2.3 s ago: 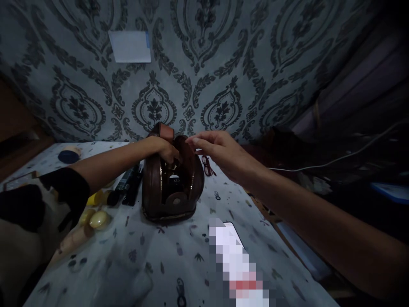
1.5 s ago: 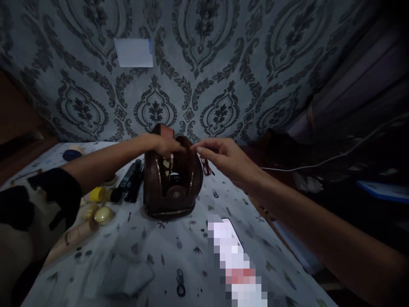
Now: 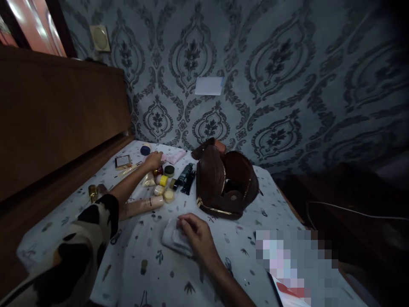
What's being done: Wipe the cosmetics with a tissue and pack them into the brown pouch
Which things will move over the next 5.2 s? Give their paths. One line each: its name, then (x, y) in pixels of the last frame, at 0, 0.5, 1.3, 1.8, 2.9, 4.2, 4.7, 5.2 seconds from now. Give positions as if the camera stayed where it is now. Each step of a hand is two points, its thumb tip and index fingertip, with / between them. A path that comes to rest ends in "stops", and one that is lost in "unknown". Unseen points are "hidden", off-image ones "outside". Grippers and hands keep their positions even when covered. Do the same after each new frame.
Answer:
round pink compact: (161, 159) (159, 157) (199, 208) (200, 210) (192, 217) (187, 225) (185, 222) (191, 219)
white tissue: (177, 236) (177, 236) (177, 236) (188, 247) (184, 210) (182, 215) (175, 207) (184, 222)
left hand: (164, 162)/(162, 156) (165, 161)/(161, 156) (194, 219)/(196, 201) (189, 255)/(188, 247) (186, 209)/(193, 200) (187, 213)/(186, 217) (179, 202)/(184, 194) (197, 234)/(192, 199)
right hand: (179, 218)/(176, 221) (190, 217)/(183, 219) (214, 207)/(205, 205) (215, 208)/(207, 204) (200, 215)/(195, 210) (184, 232)/(181, 221) (194, 227)/(184, 218) (197, 226)/(193, 218)

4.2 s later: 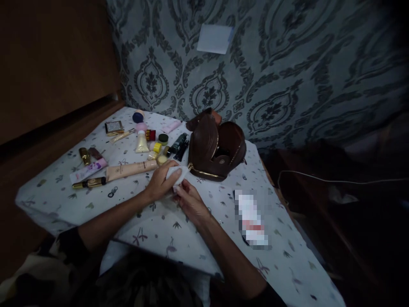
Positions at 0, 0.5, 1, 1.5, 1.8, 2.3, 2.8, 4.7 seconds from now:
round pink compact: (180, 182) (178, 179) (184, 177) (184, 177) (182, 178) (178, 179) (178, 182) (186, 175)
white tissue: (176, 174) (169, 168) (178, 179) (178, 177) (176, 175) (174, 169) (172, 172) hidden
left hand: (181, 169)/(179, 174) (174, 162)/(179, 157) (189, 186)/(186, 160) (185, 180)/(184, 161) (183, 175)/(185, 164) (181, 167)/(183, 167) (181, 168)/(177, 172) unknown
right hand: (178, 185)/(174, 178) (187, 180)/(178, 176) (190, 180)/(186, 175) (183, 182)/(183, 171) (175, 187)/(181, 167) (173, 190)/(182, 166) (168, 194)/(178, 171) (193, 176)/(191, 171)

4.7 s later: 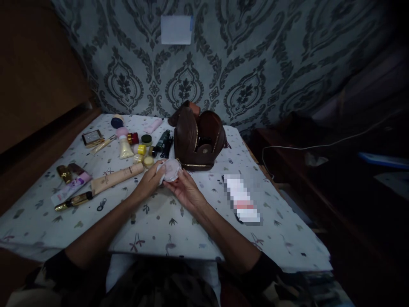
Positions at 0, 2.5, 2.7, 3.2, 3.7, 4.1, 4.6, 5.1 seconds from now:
round pink compact: (172, 171) (167, 177) (168, 178) (170, 179) (167, 176) (171, 178) (167, 180) (165, 179)
white tissue: hidden (155, 176) (159, 176) (165, 178) (158, 173) (164, 175) (156, 177) (151, 179)
right hand: (178, 171)/(177, 167) (163, 187)/(168, 163) (160, 191)/(170, 162) (162, 190)/(171, 160) (161, 188)/(169, 166) (162, 190)/(169, 165) (165, 188)/(165, 176) (165, 186)/(163, 173)

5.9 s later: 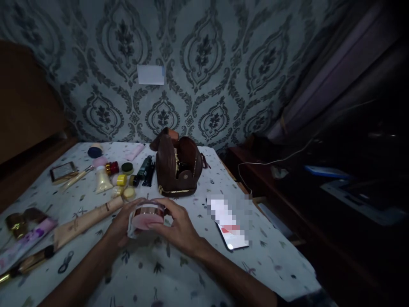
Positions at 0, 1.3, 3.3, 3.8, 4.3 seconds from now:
white tissue: (132, 223) (143, 220) (145, 219) (144, 219) (144, 222)
left hand: (147, 200)/(147, 204) (155, 203)/(154, 208) (156, 203)/(155, 211) (157, 201)/(155, 210) (157, 205)/(155, 213)

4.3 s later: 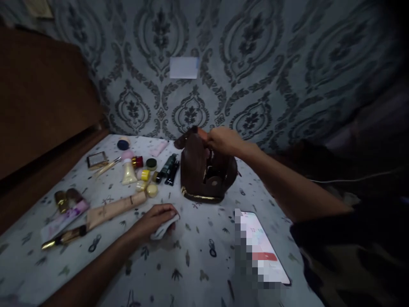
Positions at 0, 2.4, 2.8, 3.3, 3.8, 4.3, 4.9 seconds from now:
white tissue: (164, 227) hidden hidden (160, 212) (158, 220) (149, 213) (144, 227)
square glittery gold compact: (96, 159) (160, 202) (157, 211) (153, 224) (168, 204) (165, 216) (159, 222)
left hand: (179, 211)/(176, 218) (160, 217)/(164, 197) (183, 220)/(184, 209) (168, 200)/(163, 206) (168, 209)/(167, 192) (152, 199)/(153, 211) (160, 212)/(167, 202)
right hand: (206, 143)/(207, 145) (179, 201)/(160, 204) (162, 211)/(153, 212) (168, 218)/(152, 217) (182, 203)/(165, 202) (173, 207)/(158, 209) (165, 212)/(160, 215)

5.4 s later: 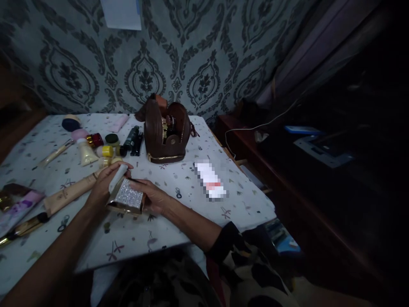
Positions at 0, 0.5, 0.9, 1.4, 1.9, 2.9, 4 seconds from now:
white tissue: (118, 178) (124, 177) (131, 182) (124, 178) (113, 180) stops
square glittery gold compact: (128, 197) (137, 175) (138, 171) (132, 176) stops
left hand: (129, 168)/(130, 168) (129, 167)/(136, 160) (135, 173)/(137, 159) (124, 165)/(131, 166) (122, 164)/(121, 165) (109, 157)/(121, 167) (114, 160)/(123, 173)
right hand: (129, 183)/(124, 185) (139, 167)/(134, 169) (139, 168)/(142, 170) (132, 175)/(135, 173) unknown

